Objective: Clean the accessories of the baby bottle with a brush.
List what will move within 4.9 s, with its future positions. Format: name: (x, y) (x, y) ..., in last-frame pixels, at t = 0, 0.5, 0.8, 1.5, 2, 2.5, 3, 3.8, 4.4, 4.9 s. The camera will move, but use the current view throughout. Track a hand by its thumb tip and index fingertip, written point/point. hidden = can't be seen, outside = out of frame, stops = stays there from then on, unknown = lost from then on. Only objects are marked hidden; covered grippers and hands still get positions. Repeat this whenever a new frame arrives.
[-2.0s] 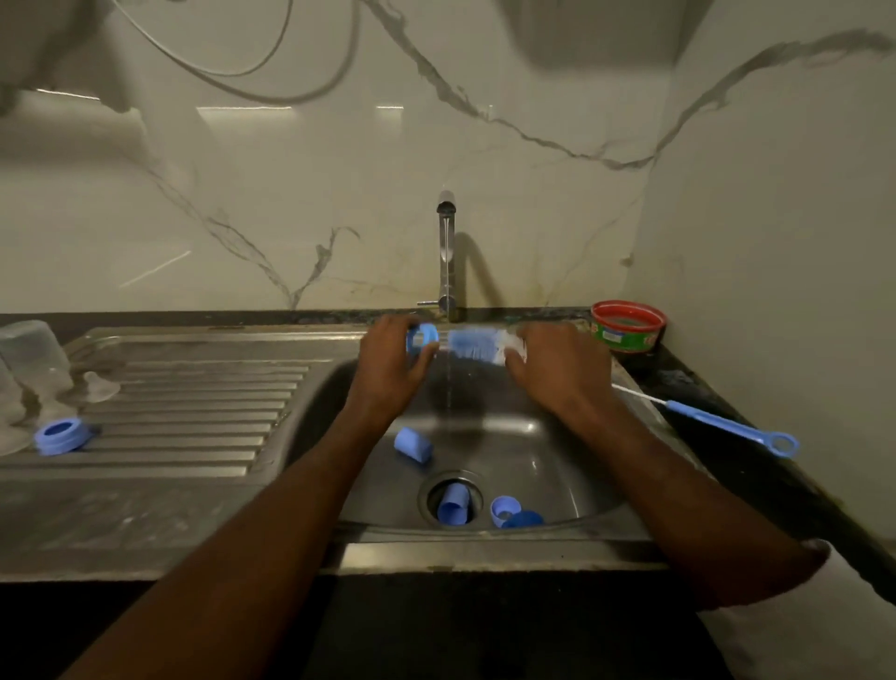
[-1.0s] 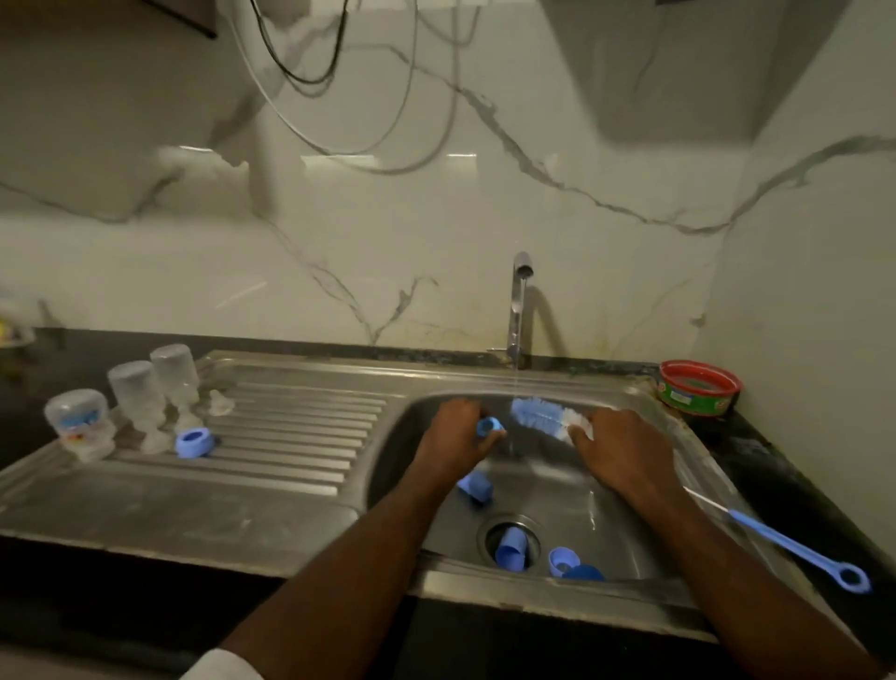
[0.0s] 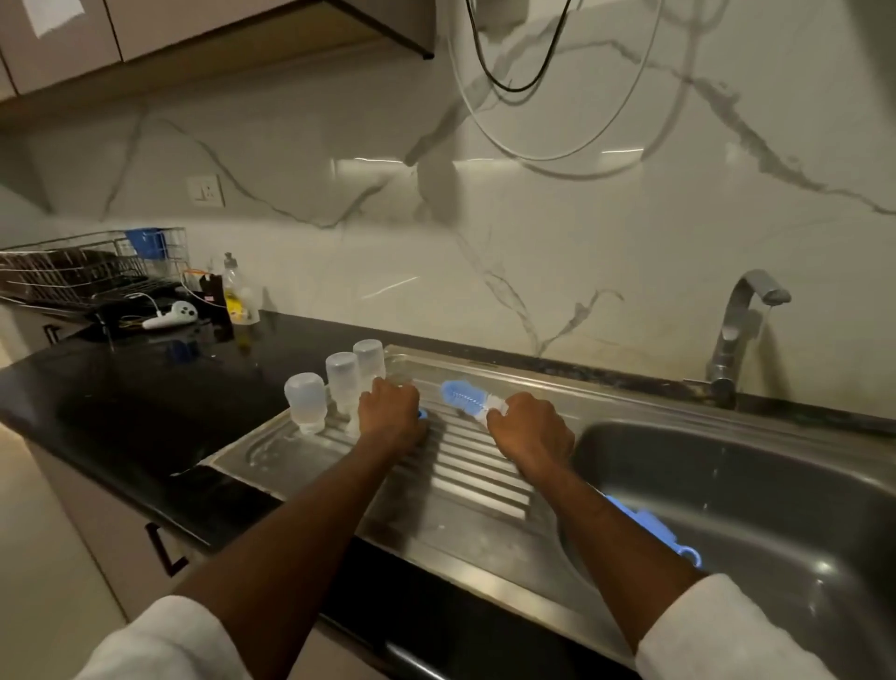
blue and white bottle brush: (477, 402) (629, 431) (754, 534) (777, 534) (776, 524) (766, 514) (805, 428) (785, 424) (787, 433) (784, 425)
periwinkle bottle screw ring: (783, 664) (783, 664) (783, 664) (760, 632) (740, 452) (723, 440) (726, 428) (765, 441) (743, 424) (751, 432)
left hand: (427, 414)/(412, 403) (583, 434)/(568, 426) (685, 546)/(675, 530) (766, 629)/(758, 615) (746, 437)/(737, 439) (744, 449)/(738, 424) (736, 427)/(747, 428) (770, 436)/(780, 436) (750, 422)/(756, 424) (758, 428)/(765, 432)
right hand: (489, 407)/(507, 412) (650, 435)/(669, 433) (785, 540)/(802, 553) (818, 545)/(831, 562) (817, 533)/(820, 523) (803, 518)/(814, 509) (837, 448)/(851, 444) (808, 445)/(814, 437) (808, 451)/(815, 440) (828, 440)/(828, 446)

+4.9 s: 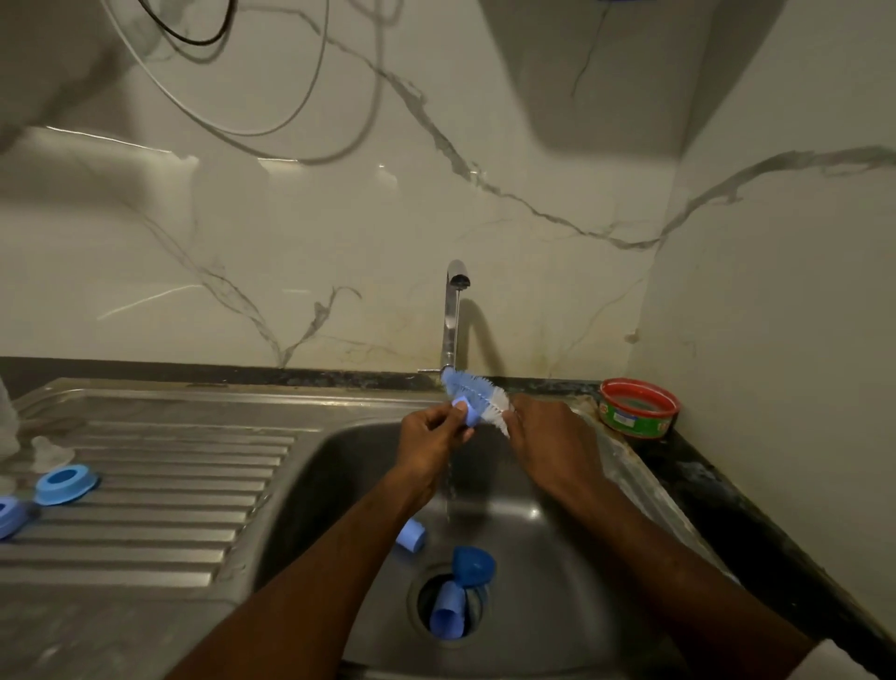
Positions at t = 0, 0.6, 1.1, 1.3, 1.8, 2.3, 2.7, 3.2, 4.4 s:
periwinkle bottle screw ring: (466, 409) (454, 396) (470, 405) (445, 406) (457, 410) (473, 415) (457, 415) (469, 423) (447, 415)
left hand: (464, 406)/(473, 408) (453, 397)/(460, 394) (471, 407)/(471, 398) (446, 404)/(448, 404) (459, 412)/(459, 408) (468, 422)/(467, 416) (458, 420)/(456, 418) (467, 423)/(476, 425) (440, 414)/(454, 410)
right hand: (511, 406)/(514, 411) (511, 408)/(518, 414) (517, 416)/(519, 411) (501, 416)/(506, 402) (496, 437)/(505, 413) (491, 439)/(511, 423) (493, 444)/(504, 425) (486, 428)/(499, 410) (494, 415)/(500, 404)

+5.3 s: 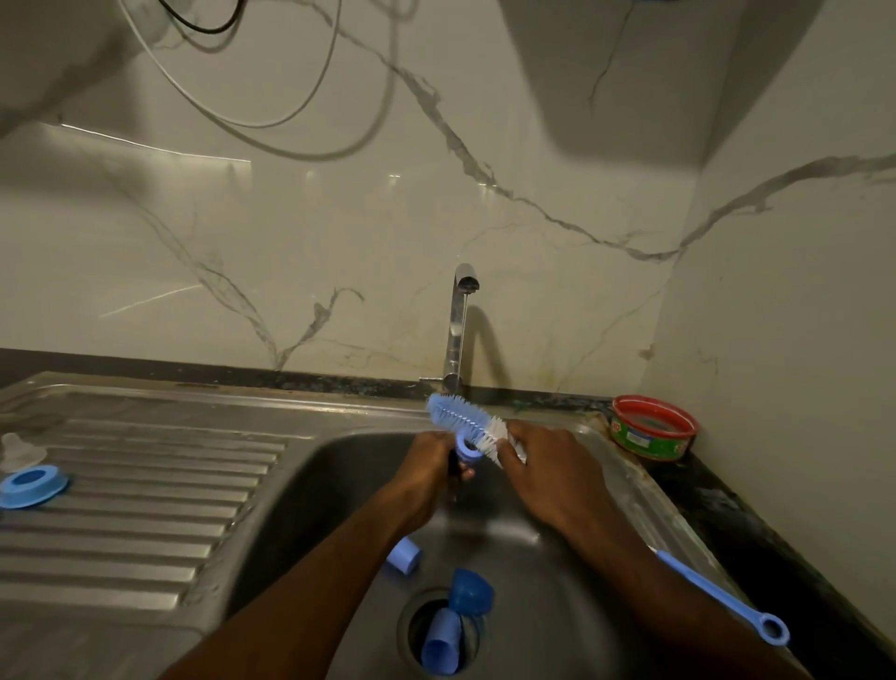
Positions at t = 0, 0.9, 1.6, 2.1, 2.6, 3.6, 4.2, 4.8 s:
blue and white bottle brush: (475, 423) (463, 402) (466, 401) (485, 415) (514, 432) (495, 430) (493, 425) (487, 447)
periwinkle bottle screw ring: (469, 446) (448, 417) (462, 422) (463, 423) (452, 421) (447, 415) (445, 424) (447, 426)
left hand: (462, 441)/(471, 446) (443, 416)/(460, 413) (455, 421)/(473, 421) (452, 421)/(465, 421) (463, 416)/(452, 415) (447, 405)/(452, 404) (443, 417)/(452, 418) (447, 412)/(454, 417)
right hand: (498, 434)/(502, 424) (499, 419)/(501, 400) (491, 424)/(498, 410) (507, 436)/(513, 423) (538, 441)/(545, 432) (515, 431)/(526, 425) (514, 423)/(522, 416) (512, 452)/(522, 452)

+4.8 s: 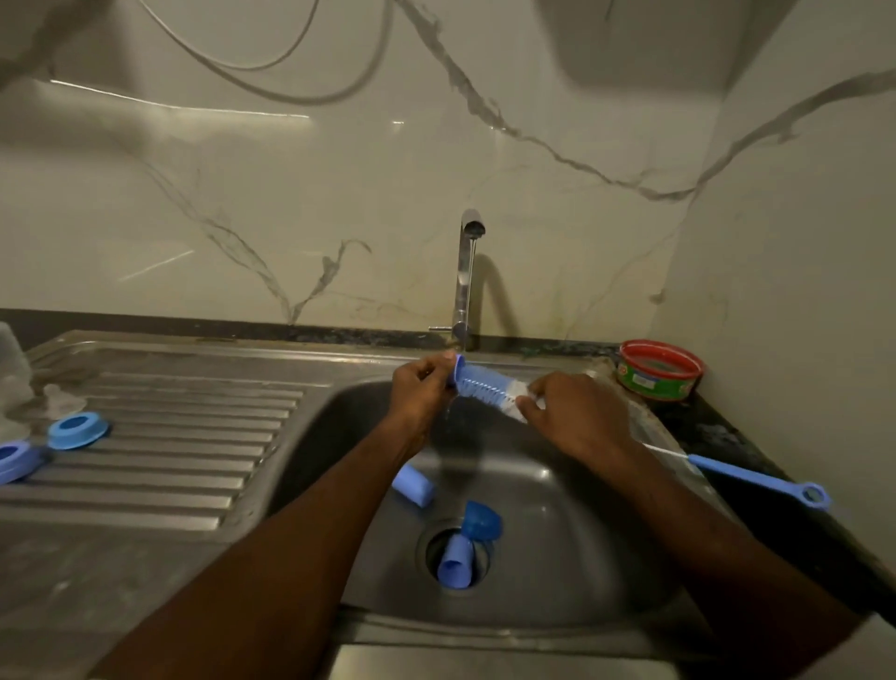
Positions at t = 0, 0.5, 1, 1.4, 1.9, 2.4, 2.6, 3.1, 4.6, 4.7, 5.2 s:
blue and white bottle brush: (496, 390) (487, 384) (499, 369) (502, 372) (509, 380) (503, 394) (500, 374) (507, 384) (514, 407) (506, 437) (501, 415)
periwinkle bottle screw ring: (456, 372) (445, 369) (450, 370) (457, 373) (463, 375) (463, 379) (455, 376) (460, 382) (461, 412) (454, 429) (433, 402)
left hand: (456, 358)/(463, 363) (442, 351)/(453, 360) (450, 351)/(458, 367) (453, 362)/(461, 367) (461, 363)/(470, 366) (459, 362)/(463, 369) (454, 363)/(464, 370) (460, 368)/(468, 376) (472, 420)/(463, 406) (465, 439)/(449, 422) (453, 419)/(427, 409)
right hand: (520, 394)/(530, 394) (510, 387)/(518, 383) (526, 368)/(534, 368) (528, 371)/(538, 369) (533, 384)/(544, 384) (522, 401)/(533, 394) (524, 378)/(532, 371) (528, 388)/(542, 388) (536, 413)/(546, 407) (526, 431)/(537, 415) (526, 419)/(540, 409)

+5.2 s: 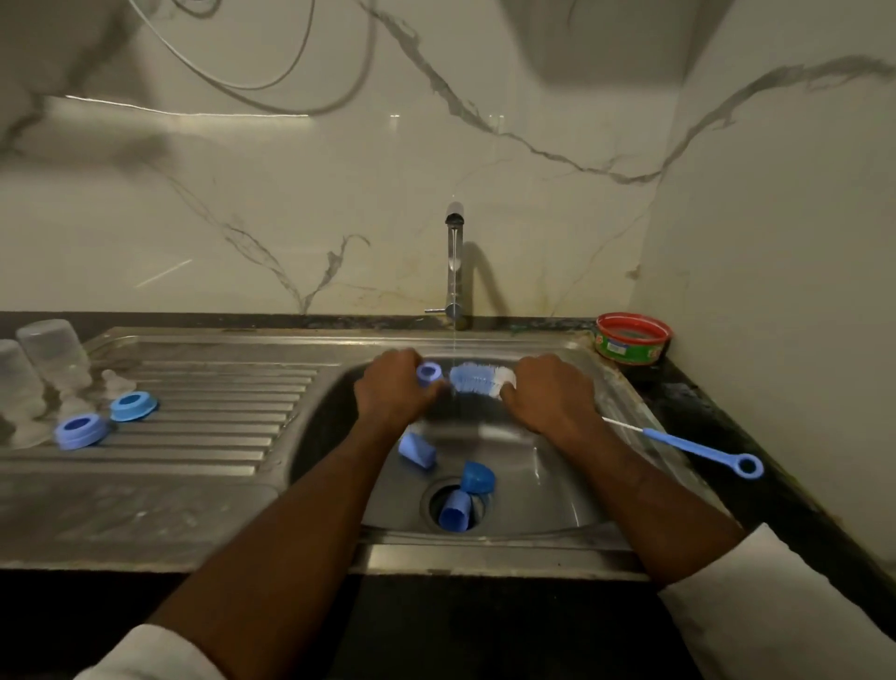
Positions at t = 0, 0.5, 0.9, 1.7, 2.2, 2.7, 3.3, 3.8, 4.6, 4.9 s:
blue and white bottle brush: (486, 380) (456, 375) (259, 327) (246, 341) (437, 360) (487, 419) (493, 420) (502, 352) (465, 333) (472, 332)
periwinkle bottle screw ring: (428, 373) (402, 389) (209, 353) (183, 369) (168, 379) stops
periwinkle cylindrical bottle cap: (417, 450) (417, 450) (417, 450) (417, 450) (417, 450) (428, 450) (459, 337) (445, 358) (461, 360) (446, 348)
left hand: (446, 386)/(423, 380) (414, 399)/(398, 393) (214, 356)/(202, 356) (217, 356)/(189, 335) (405, 363)/(395, 361) (431, 452)/(432, 433) (448, 323)/(470, 328) (458, 367)/(454, 362) (470, 369)/(464, 348) (452, 359)/(439, 335)
right hand: (506, 381)/(519, 374) (477, 376)/(493, 379) (278, 332)/(295, 333) (268, 348)/(285, 344) (452, 365)/(470, 361) (510, 412)/(513, 405) (514, 412)/(520, 403) (518, 359)/(532, 361) (499, 344)/(499, 342) (499, 346)/(503, 342)

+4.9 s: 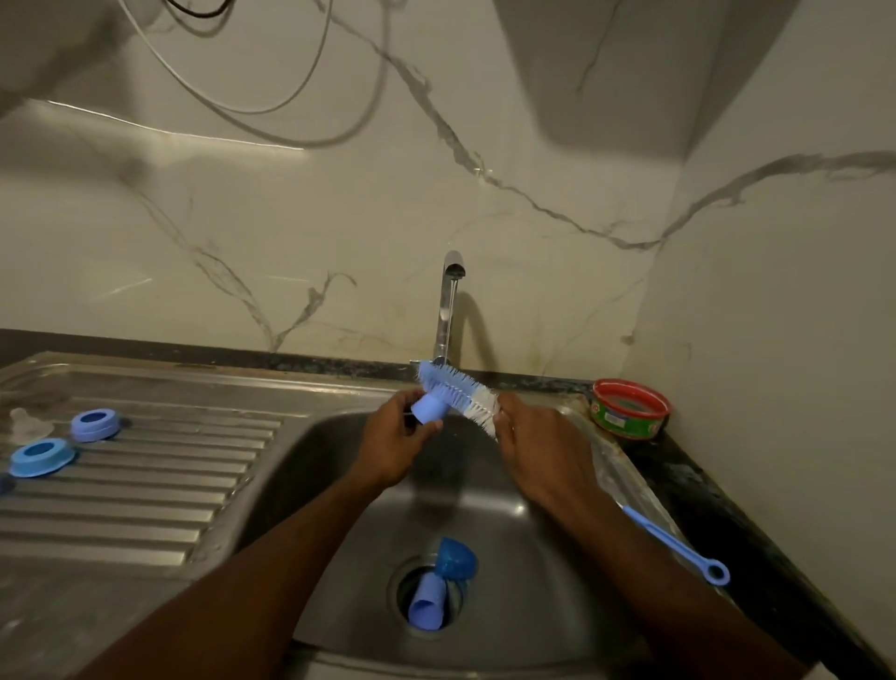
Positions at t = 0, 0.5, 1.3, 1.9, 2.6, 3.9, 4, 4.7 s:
blue and white bottle brush: (465, 394) (478, 395) (476, 382) (458, 387) (445, 391) (470, 376) (468, 375) (463, 368)
periwinkle cylindrical bottle cap: (431, 405) (432, 395) (456, 395) (440, 401) (441, 409) (460, 404) (456, 401) (463, 402)
left hand: (439, 421)/(426, 391) (436, 413)/(425, 390) (450, 399)/(448, 387) (438, 392)/(446, 393) (436, 397)/(452, 396) (464, 393)/(480, 403) (461, 390)/(474, 400) (477, 399)/(488, 405)
right hand: (495, 413)/(498, 408) (504, 413)/(511, 403) (504, 401)/(511, 394) (485, 410)/(490, 400) (466, 416)/(477, 397) (483, 404)/(497, 392) (480, 405)/(495, 389) (471, 393)/(490, 384)

